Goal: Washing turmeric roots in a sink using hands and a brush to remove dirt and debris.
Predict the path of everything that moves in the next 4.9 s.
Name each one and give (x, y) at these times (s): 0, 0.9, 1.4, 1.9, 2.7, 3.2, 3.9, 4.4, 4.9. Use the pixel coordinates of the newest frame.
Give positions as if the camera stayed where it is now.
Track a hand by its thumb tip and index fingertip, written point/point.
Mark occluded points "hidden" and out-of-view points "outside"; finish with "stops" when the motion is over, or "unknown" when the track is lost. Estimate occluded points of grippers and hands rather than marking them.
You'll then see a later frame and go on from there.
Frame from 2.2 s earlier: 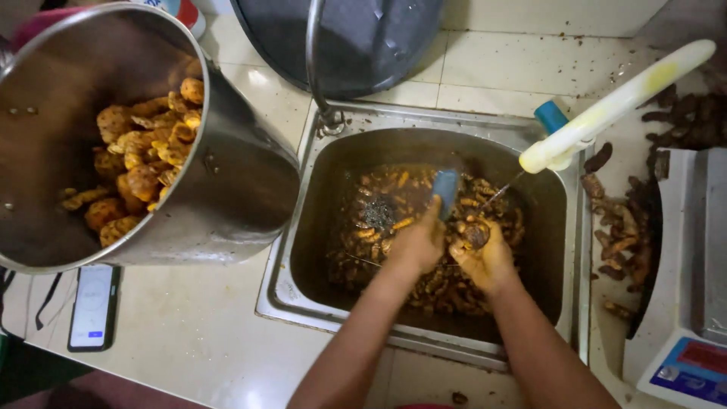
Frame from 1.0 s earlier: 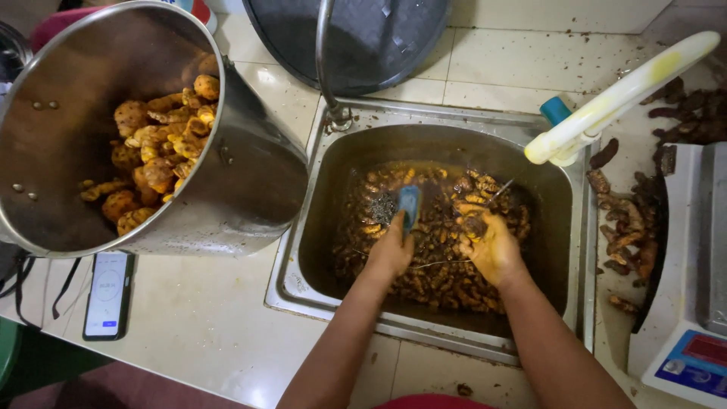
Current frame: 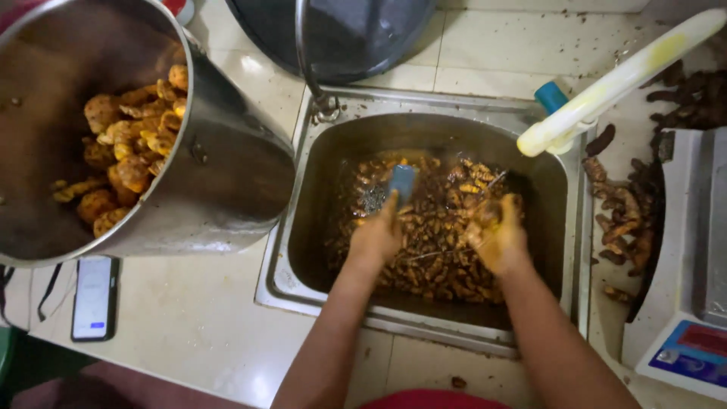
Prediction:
blue scrub brush: (401, 185) (392, 200) (393, 200) (393, 200) (403, 199) (439, 180) (450, 205) (420, 183) (411, 208)
knobby turmeric root: (487, 216) (482, 213) (479, 211) (482, 212) (480, 213) (464, 214) (477, 213) (467, 211) (475, 202)
left hand: (401, 226)/(395, 196) (393, 231)/(386, 203) (393, 231)/(384, 203) (393, 232)/(385, 204) (403, 239)/(398, 207) (438, 218)/(435, 191) (440, 253)/(442, 214) (418, 224)/(414, 190) (409, 237)/(404, 212)
right hand: (503, 196)/(482, 208) (490, 202)/(488, 201) (486, 198)/(482, 194) (496, 197)/(479, 199) (492, 198)/(481, 207) (477, 201)/(465, 210) (484, 200)/(471, 197) (481, 200)/(468, 192) (494, 194)/(484, 185)

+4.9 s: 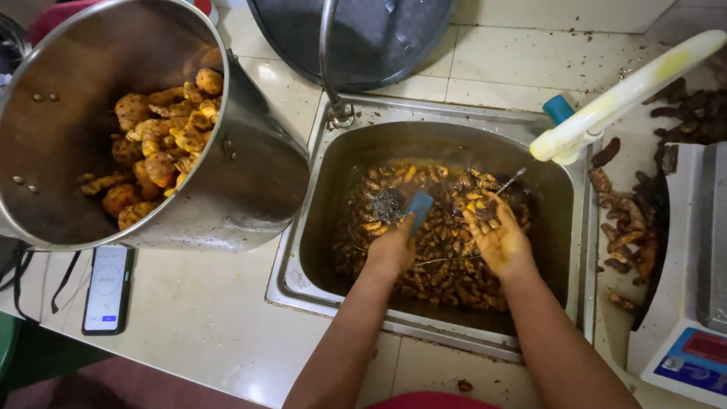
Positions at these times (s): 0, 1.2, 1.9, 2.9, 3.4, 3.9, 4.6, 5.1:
blue scrub brush: (417, 212) (418, 216) (419, 217) (444, 201) (464, 206) (485, 223) (423, 205) (429, 240)
knobby turmeric root: (480, 208) (476, 210) (481, 203) (482, 207) (485, 222) (495, 222) (480, 203) (477, 205)
left hand: (414, 241)/(410, 217) (412, 245)/(409, 220) (412, 246)/(410, 221) (437, 233)/(433, 210) (459, 246)/(455, 215) (474, 264)/(468, 224) (421, 241)/(414, 213) (422, 268)/(420, 248)

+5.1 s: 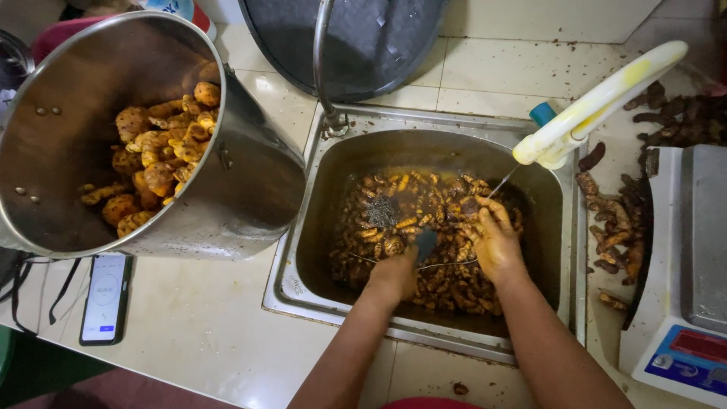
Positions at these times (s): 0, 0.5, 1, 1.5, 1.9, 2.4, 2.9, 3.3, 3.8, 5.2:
knobby turmeric root: (470, 209) (473, 208) (480, 207) (484, 204) (490, 205) (490, 212) (484, 210) (485, 211) (482, 213) (474, 214)
left hand: (417, 272)/(415, 253) (417, 272)/(415, 267) (452, 231)/(453, 219) (473, 204)/(468, 198) (483, 208)/(483, 195) (483, 214)/(485, 199) (475, 212)/(462, 205) (473, 215)/(471, 203) (470, 223)/(457, 198) (463, 220)/(463, 217)
right hand: (485, 212)/(483, 204) (486, 213)/(486, 204) (489, 211)/(493, 200) (481, 217)/(493, 195) (483, 215)/(497, 193) (481, 218)/(493, 197) (476, 219)/(489, 199) (474, 217)/(488, 198) (472, 220)/(483, 200) (471, 224)/(478, 199)

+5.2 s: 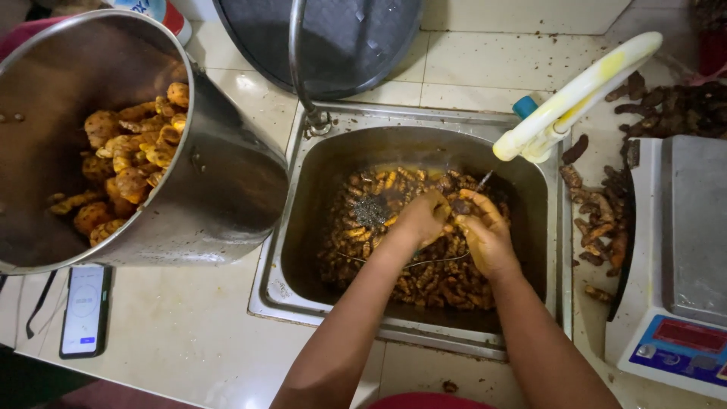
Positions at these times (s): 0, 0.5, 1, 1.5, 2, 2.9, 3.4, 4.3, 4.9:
left hand: (448, 214)/(449, 210) (454, 212)/(452, 203) (447, 209)/(443, 208) (434, 208)/(436, 204) (454, 223)/(449, 209) (462, 215)/(456, 205) (456, 212)/(453, 203) stops
right hand: (457, 217)/(463, 191) (459, 215)/(464, 190) (458, 219)/(459, 192) (466, 220)/(460, 195) (465, 218)/(458, 195) (477, 211)/(472, 193) (472, 211)/(473, 194) (471, 219)/(474, 196) (466, 226)/(471, 203)

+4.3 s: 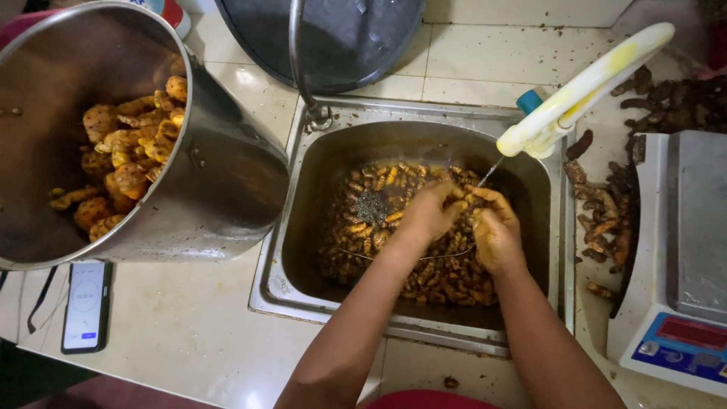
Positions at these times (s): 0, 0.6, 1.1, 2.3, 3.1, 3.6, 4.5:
knobby turmeric root: (471, 202) (469, 203) (465, 202) (462, 197) stops

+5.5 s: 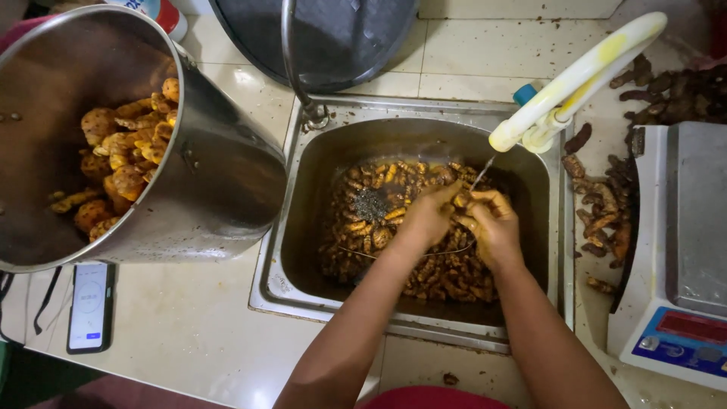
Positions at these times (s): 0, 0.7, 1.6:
left hand: (454, 213)/(463, 186) (446, 196)/(453, 176) (455, 202)/(456, 199)
right hand: (468, 207)/(473, 195) (474, 195)/(462, 191) (482, 197)/(483, 189)

